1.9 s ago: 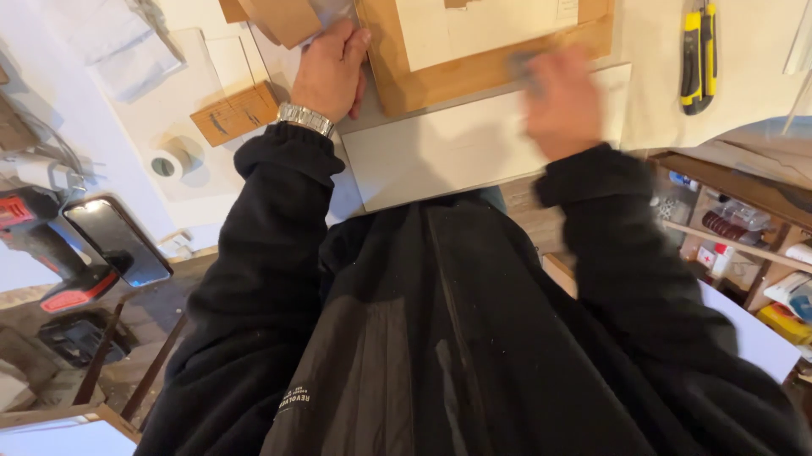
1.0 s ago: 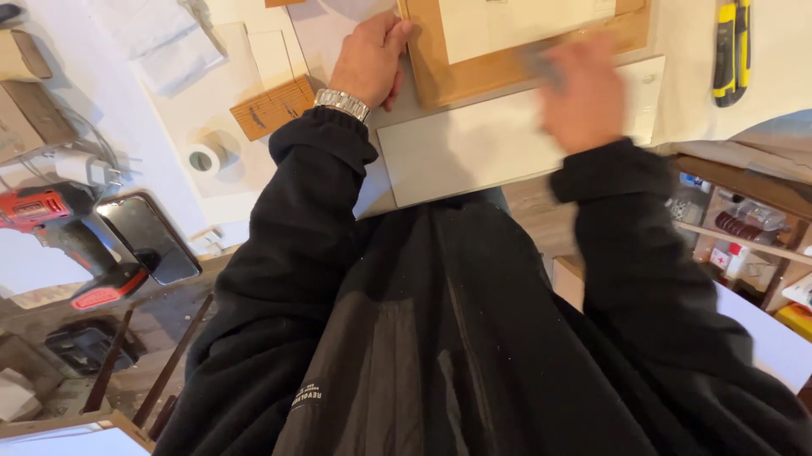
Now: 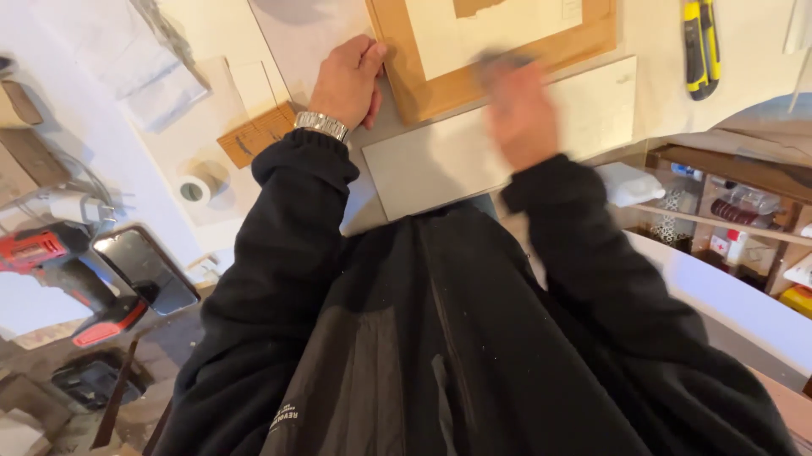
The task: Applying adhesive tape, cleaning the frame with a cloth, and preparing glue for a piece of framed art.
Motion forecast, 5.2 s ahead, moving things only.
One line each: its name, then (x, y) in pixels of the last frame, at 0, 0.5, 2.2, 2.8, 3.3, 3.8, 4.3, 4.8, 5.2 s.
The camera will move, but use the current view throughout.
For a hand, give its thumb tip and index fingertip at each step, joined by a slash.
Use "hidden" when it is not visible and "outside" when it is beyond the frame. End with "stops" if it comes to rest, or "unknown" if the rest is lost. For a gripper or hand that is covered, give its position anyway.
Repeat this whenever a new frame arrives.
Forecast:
gray cloth: (500, 68) (443, 99) (477, 10) stops
left hand: (380, 45)/(380, 72) (393, 49)/(390, 76) (379, 68)/(384, 89) (389, 125)/(386, 134) (353, 79)/(339, 57) (352, 67)/(335, 43) stops
right hand: (497, 100)/(495, 67) (451, 125)/(454, 89) unknown

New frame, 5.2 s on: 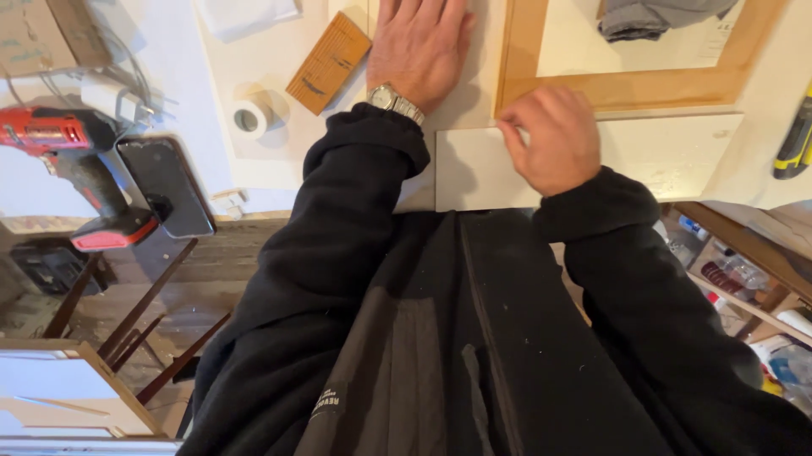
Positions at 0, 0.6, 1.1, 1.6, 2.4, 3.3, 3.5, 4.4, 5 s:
small wooden block: (329, 63) (329, 63) (329, 63) (329, 63) (320, 51) (709, 60) stops
left hand: (469, 16)/outside (447, 6)/outside (412, 12)/outside (418, 16)/outside (326, 86)/(303, 24) (653, 89)/(697, 66) (656, 88)/(696, 64) (660, 88)/(687, 70) (664, 84)/(689, 67)
right hand: (502, 123)/(510, 120) (618, 102)/(626, 109) (698, 97)/(707, 100) (694, 92)/(704, 98) (686, 110)/(689, 132) (687, 103)/(739, 45) (684, 101)/(736, 37) (694, 76)/(695, 75) (704, 63)/(703, 68)

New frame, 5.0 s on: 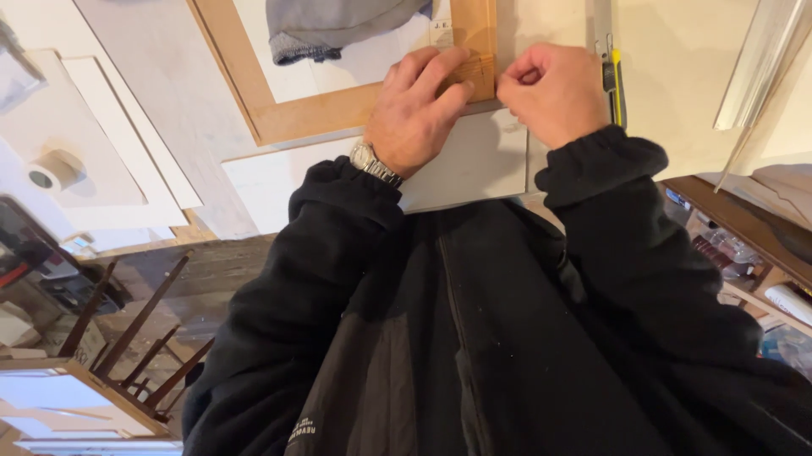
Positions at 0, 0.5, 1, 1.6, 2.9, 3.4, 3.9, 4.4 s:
gray cloth: (340, 24) (340, 24) (432, 75) (538, 134) (519, 123) (508, 104) (513, 102) (506, 97)
left hand: (455, 102)/(462, 85) (454, 104)/(461, 88) (457, 101)/(467, 80) (453, 102)/(458, 88) (456, 108)/(463, 93) (458, 110)/(466, 95) (488, 116)/(472, 92) (486, 105)/(474, 77)
right hand: (505, 69)/(509, 73) (508, 8)/(517, 23) unknown

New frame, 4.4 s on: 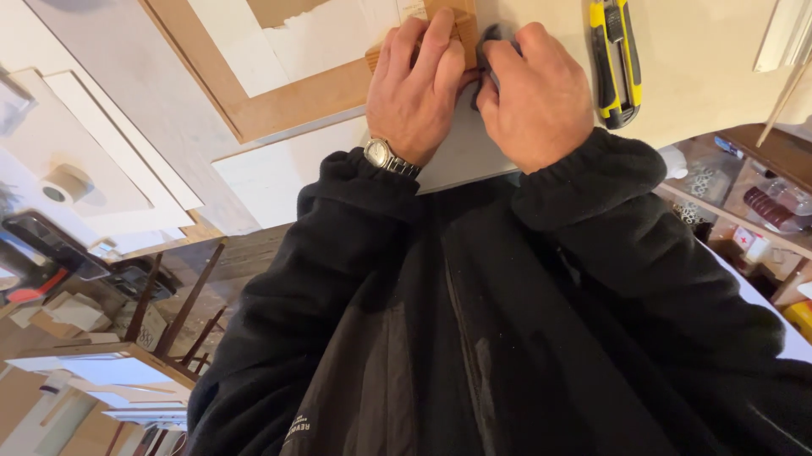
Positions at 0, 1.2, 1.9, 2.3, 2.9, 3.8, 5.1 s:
gray cloth: (490, 61) (498, 62) (469, 36) (496, 53) (378, 102) (376, 123) (377, 120)
small wooden block: (431, 48) (186, 171) (195, 168) (188, 175) (213, 183) (285, 142) (294, 128)
left hand: (471, 73)/(453, 43) (151, 165)/(154, 162) (158, 168)/(161, 165) (152, 171)/(155, 171) (192, 176)/(190, 172) (306, 158)/(282, 143) (320, 152)/(293, 136)
right hand: (487, 84)/(492, 63) (503, 71)/(494, 54) (483, 56)/(476, 43) (505, 54)/(495, 37) (375, 112)/(366, 94) (384, 119)/(376, 102) (384, 118)/(373, 106)

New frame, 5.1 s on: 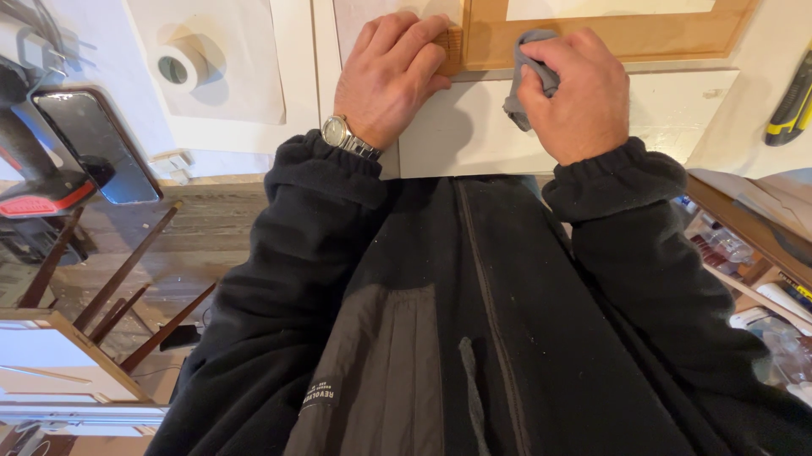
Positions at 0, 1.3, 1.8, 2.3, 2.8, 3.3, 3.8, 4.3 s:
gray cloth: (530, 73) (532, 74) (550, 114) (576, 101) (557, 103) (551, 101) (561, 102) (558, 103)
small wooden block: (429, 51) (411, 39) (518, 50) (546, 35) (517, 65) stops
left hand: (437, 90)/(431, 58) (428, 73)/(416, 50) (515, 85)/(527, 58) (446, 89)/(442, 25) (467, 70)/(471, 42) (468, 65)/(473, 40) (445, 55)/(431, 52) (456, 58)/(448, 62)
right hand: (535, 74)/(532, 57) (537, 78)/(534, 57) (516, 109)/(550, 25) (579, 60)/(581, 28) (562, 82)/(559, 64) (551, 80)/(552, 63) (557, 81)/(558, 58) (546, 84)/(552, 60)

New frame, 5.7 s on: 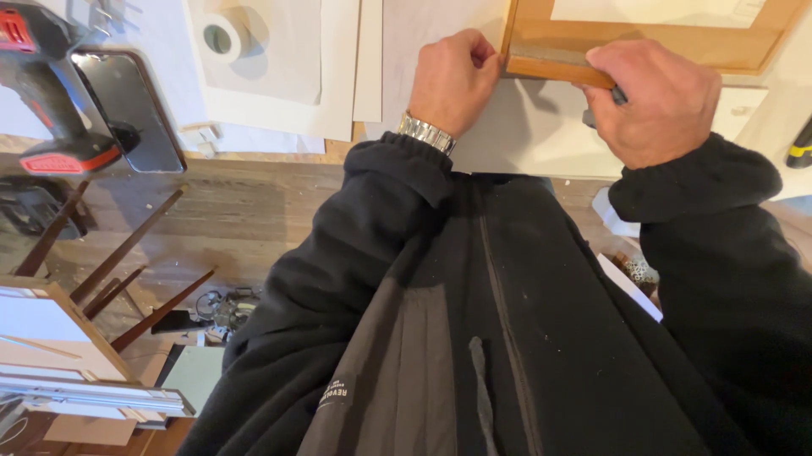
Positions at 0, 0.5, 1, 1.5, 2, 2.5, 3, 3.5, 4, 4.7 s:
gray cloth: (601, 109) (569, 179) (540, 180) (640, 152) (777, 26) outside (626, 29) (528, 23) outside outside
small wooden block: (565, 66) (569, 78) (465, 80) outside outside stops
left hand: (498, 52)/(486, 59) (494, 116)/(480, 76) (459, 90)/(451, 61) (361, 11)/outside outside outside outside outside (448, 28)/(441, 15) (452, 26)/(440, 37)
right hand: (588, 78)/(601, 62) (572, 121)/(581, 103) (514, 153)/(533, 105) (610, 149)/(627, 121) (763, 33)/(777, 11) (585, 40)/(588, 11) (619, 17)/outside (527, 21)/outside (798, 111)/(805, 101) (726, 41)/(736, 47)

